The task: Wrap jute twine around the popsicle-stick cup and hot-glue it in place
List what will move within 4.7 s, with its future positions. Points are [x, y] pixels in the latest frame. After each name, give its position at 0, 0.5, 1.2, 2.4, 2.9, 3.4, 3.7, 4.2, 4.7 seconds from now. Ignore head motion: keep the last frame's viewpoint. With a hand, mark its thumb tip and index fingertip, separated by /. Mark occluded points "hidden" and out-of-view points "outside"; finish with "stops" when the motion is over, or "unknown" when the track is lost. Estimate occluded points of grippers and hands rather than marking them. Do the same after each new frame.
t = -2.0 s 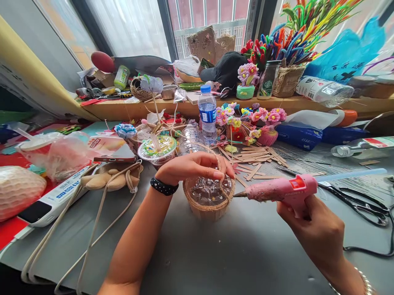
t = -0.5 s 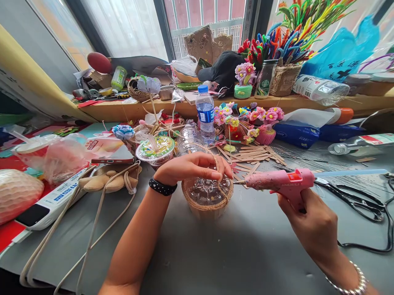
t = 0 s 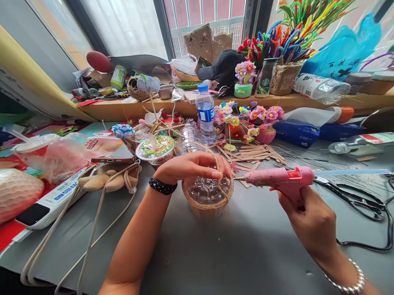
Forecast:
pink hot glue gun: [286, 180] [283, 179] [300, 184] hidden hidden hidden [302, 183] stops
popsicle-stick cup: [207, 194] [207, 195] [207, 195] [216, 190] [216, 190] [216, 190] [215, 191] [213, 192] [213, 192]
jute twine strand: [220, 170] [220, 171] [225, 169] [242, 193] [243, 191] [247, 183] [259, 187] [252, 195] [243, 196]
left hand: [225, 178]/[219, 182] [226, 178]/[221, 183] [229, 175]/[226, 178] [220, 220]/[225, 164] [212, 213]/[227, 165] [212, 216]/[229, 167] [213, 219]/[228, 167] [206, 220]/[227, 170] [205, 219]/[227, 172]
right hand: [286, 193]/[287, 197] [281, 190]/[285, 193] [294, 194]/[309, 195] [244, 189]/[252, 190] [244, 185]/[253, 186] [252, 153]/[257, 167] [269, 146]/[284, 164] [263, 195]/[256, 184] [248, 194]/[253, 195]

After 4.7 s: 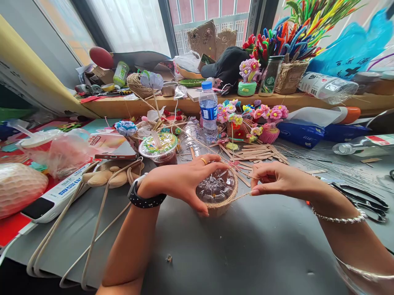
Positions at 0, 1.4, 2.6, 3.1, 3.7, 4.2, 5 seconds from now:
jute twine strand: [246, 194] [240, 182] [243, 185] [243, 180] [242, 182] [244, 188] [244, 192]
left hand: [208, 216]/[231, 170] [207, 216]/[231, 170] [211, 223]/[232, 169] [237, 226]/[237, 168] [236, 229]/[241, 174] [245, 195]/[246, 180] [227, 214]/[240, 187]
right hand: [252, 193]/[256, 194] [239, 183]/[243, 183] [246, 183]/[248, 184] [244, 181]/[247, 181] [242, 183]/[246, 182] [243, 191]/[250, 190] [252, 180]/[252, 187]

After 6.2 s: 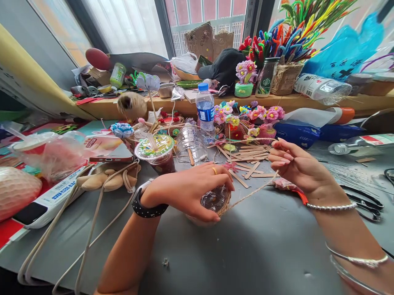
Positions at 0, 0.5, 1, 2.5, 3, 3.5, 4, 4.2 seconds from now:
pink hot glue gun: [288, 185] [288, 185] [288, 185] [288, 185] [288, 185] [288, 185] [300, 187] [300, 187]
ball of jute twine: [132, 106] [97, 129] stops
jute twine strand: [259, 188] [257, 179] [247, 194] [235, 188] [241, 174] [233, 175] [236, 176] [237, 171]
left hand: [219, 222]/[232, 195] [220, 224]/[233, 196] [219, 225]/[233, 196] [225, 212]/[236, 181] [243, 189]/[240, 176] [242, 175]/[238, 177] [244, 169]/[238, 173] [245, 166]/[239, 170]
right hand: [276, 142]/[279, 146] [275, 146]/[273, 145] [264, 150]/[267, 144] [239, 183]/[243, 187] [247, 169]/[244, 170] [267, 162]/[273, 151] [294, 199]/[310, 199] [297, 200]/[306, 200]

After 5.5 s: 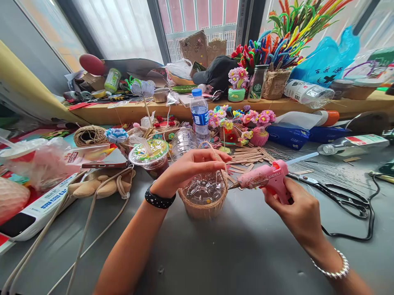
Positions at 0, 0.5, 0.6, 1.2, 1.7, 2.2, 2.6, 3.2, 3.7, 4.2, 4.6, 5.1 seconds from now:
pink hot glue gun: [268, 178] [270, 177] [270, 177] [272, 175] [271, 171] [265, 167] [273, 167] [283, 195] [271, 197] stops
popsicle-stick cup: [203, 194] [203, 195] [203, 195] [205, 195] [205, 195] [204, 196] [203, 196] [205, 194] [205, 194] [206, 194] [210, 198] [211, 198]
jute twine strand: [222, 175] [222, 175] [222, 175] [223, 175] [223, 175] [223, 176] [224, 174] [223, 173] [216, 170] [237, 191] [238, 194] [235, 186]
left hand: [224, 166]/[224, 171] [224, 167]/[229, 169] [224, 167]/[228, 170] [226, 168]/[226, 173] [225, 168]/[225, 174] [226, 168]/[223, 174] [229, 169]/[228, 174] [224, 204]/[220, 164] [225, 208]/[216, 166] [218, 214]/[222, 168] [214, 224]/[231, 175] [213, 223]/[231, 176]
right hand: [265, 189]/[276, 195] [269, 188]/[277, 195] [269, 188]/[278, 195] [270, 186]/[279, 194] [270, 184]/[275, 188] [264, 179]/[270, 183] [266, 177]/[276, 179] [273, 187]/[287, 184] [213, 171]/[218, 170] [244, 181]/[249, 184] [242, 187]/[248, 187] [236, 183]/[241, 184]

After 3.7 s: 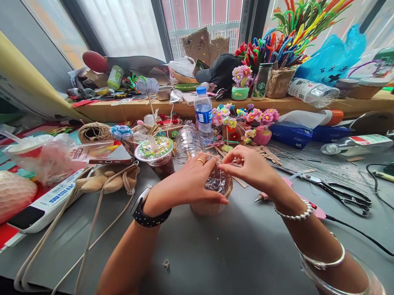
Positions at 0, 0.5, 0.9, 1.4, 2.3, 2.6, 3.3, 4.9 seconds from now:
popsicle-stick cup: [211, 190] [212, 190] [216, 193] [217, 193] [217, 198] [217, 197] [217, 193] [211, 192]
jute twine strand: [222, 166] [242, 187] [244, 189] [240, 182] [238, 180] [238, 180] [240, 179] [231, 178]
left hand: [231, 204]/[221, 163] [224, 209]/[227, 165] [221, 218]/[237, 172] [220, 217]/[236, 172] [208, 224]/[238, 179] [209, 225]/[237, 174] [214, 219]/[231, 171] [233, 180]/[231, 181]
right hand: [219, 167]/[223, 166] [250, 178]/[254, 181] [247, 183]/[253, 184] [241, 180]/[246, 180] [239, 182]/[241, 182] [239, 181]/[242, 182] [243, 179]/[245, 180] unknown

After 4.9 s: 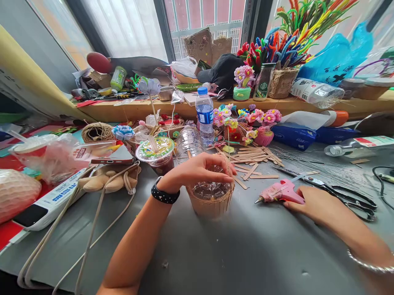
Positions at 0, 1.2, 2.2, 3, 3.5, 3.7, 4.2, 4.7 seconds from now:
pink hot glue gun: hidden [279, 184] [283, 182] [285, 178] [284, 177] [282, 176] [295, 170] [297, 198]

